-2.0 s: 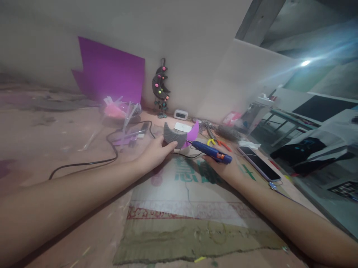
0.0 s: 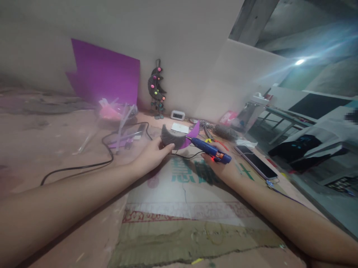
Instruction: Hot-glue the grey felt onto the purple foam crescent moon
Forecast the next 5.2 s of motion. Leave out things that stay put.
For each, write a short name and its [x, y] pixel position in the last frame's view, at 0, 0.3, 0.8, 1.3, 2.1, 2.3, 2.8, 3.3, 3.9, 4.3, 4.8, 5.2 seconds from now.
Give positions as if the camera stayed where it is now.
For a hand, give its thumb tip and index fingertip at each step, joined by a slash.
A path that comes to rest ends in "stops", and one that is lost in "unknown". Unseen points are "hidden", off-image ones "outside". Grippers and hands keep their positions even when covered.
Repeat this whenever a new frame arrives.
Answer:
blue hot glue gun: [212, 150] [211, 150] [211, 151] [211, 151] [209, 152] [208, 152] [205, 155] [207, 151] stops
right hand: [202, 154]/[205, 150] [202, 154]/[204, 151] [202, 154]/[205, 151] [202, 154]/[205, 151] [201, 156]/[203, 153] [200, 157]/[202, 154] [198, 160]/[201, 157] [200, 156]/[202, 154] [200, 156]/[203, 152] [201, 156]/[202, 147] stops

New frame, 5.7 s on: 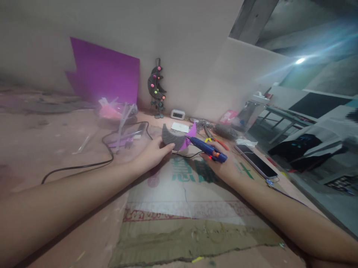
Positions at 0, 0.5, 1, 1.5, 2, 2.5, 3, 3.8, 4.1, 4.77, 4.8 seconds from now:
purple and grey crescent moon: [180, 143] [179, 143] [180, 143] [180, 143] [179, 143] [178, 142] [178, 141] [182, 146] [184, 149] [175, 136] [175, 136]
blue hot glue gun: [209, 150] [209, 149] [210, 150] [209, 150] [208, 150] [207, 150] [206, 152] [221, 134] [221, 126] [198, 123] [198, 123]
right hand: [201, 155]/[204, 149] [202, 154]/[204, 148] [202, 154]/[205, 149] [202, 154]/[204, 149] [201, 155]/[203, 150] [200, 156]/[203, 150] [199, 158]/[202, 152] [216, 135]/[212, 141] [215, 127]/[215, 133] [199, 121]/[200, 121] [201, 121]/[201, 121]

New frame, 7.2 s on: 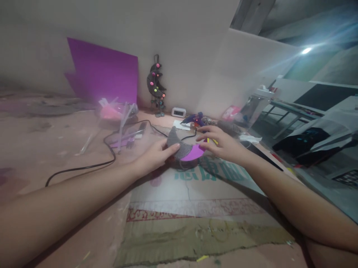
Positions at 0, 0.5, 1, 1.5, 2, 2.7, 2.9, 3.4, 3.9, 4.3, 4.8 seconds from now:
purple and grey crescent moon: [185, 152] [188, 139] [189, 140] [187, 141] [187, 145] [186, 144] [187, 144] [186, 144] [180, 137] [177, 137] [183, 146]
left hand: [181, 145]/[178, 150] [185, 156]/[184, 142] [181, 150]/[177, 136] [181, 154]/[180, 138] [182, 155]/[182, 134] [178, 151]/[180, 137] [178, 152]/[181, 137] [175, 139]/[175, 140] [177, 142]/[174, 147] [176, 142]/[177, 142] [178, 150]/[179, 143]
right hand: [200, 144]/[197, 142] [205, 138]/[206, 143] [204, 139]/[205, 143] [199, 139]/[198, 138] [196, 144]/[197, 141] [196, 144]/[197, 141] [196, 143]/[197, 140] [197, 144]/[197, 141] [197, 142]/[193, 137] [185, 166]/[186, 167] [195, 158]/[191, 160]

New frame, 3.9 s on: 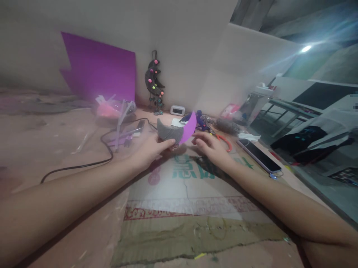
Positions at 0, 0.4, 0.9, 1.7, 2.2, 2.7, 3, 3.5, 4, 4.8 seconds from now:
purple and grey crescent moon: [179, 136] [176, 135] [182, 144] [186, 152] [191, 158] [187, 149] [186, 145] [189, 151] [184, 142] [186, 143]
left hand: [175, 140]/[173, 146] [174, 140]/[175, 140] [177, 148]/[177, 141] [180, 155]/[181, 149] [182, 160]/[186, 154] [180, 147]/[175, 130] [178, 144]/[171, 124] [179, 148]/[179, 130] [174, 142]/[173, 138] [182, 152]/[179, 143]
right hand: [195, 141]/[191, 135] [183, 164]/[184, 166] [193, 156]/[190, 158] [206, 138]/[205, 139] [204, 136]/[205, 138] [212, 126]/[210, 125] [201, 146]/[195, 132] [194, 144]/[194, 144] [204, 134]/[195, 145] [193, 143]/[194, 154]

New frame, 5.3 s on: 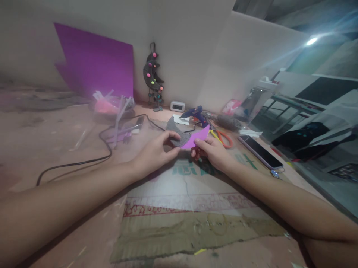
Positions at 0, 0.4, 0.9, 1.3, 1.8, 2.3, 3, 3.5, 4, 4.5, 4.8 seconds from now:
left hand: [179, 149]/[179, 140] [176, 148]/[178, 141] [177, 148]/[179, 141] [174, 148]/[178, 140] [176, 150]/[179, 138] [179, 146]/[178, 140] [178, 140]/[179, 135] [176, 138]/[175, 137] [176, 137]/[173, 139] [180, 145]/[172, 154] [178, 145]/[169, 155]
right hand: [194, 140]/[193, 151] [193, 140]/[194, 151] [192, 141]/[194, 151] [192, 141]/[193, 153] [192, 141]/[193, 151] [191, 141]/[192, 154] [191, 142]/[191, 151] [191, 141]/[192, 151] [190, 143]/[189, 151] [189, 147]/[191, 152] [187, 149]/[191, 152]

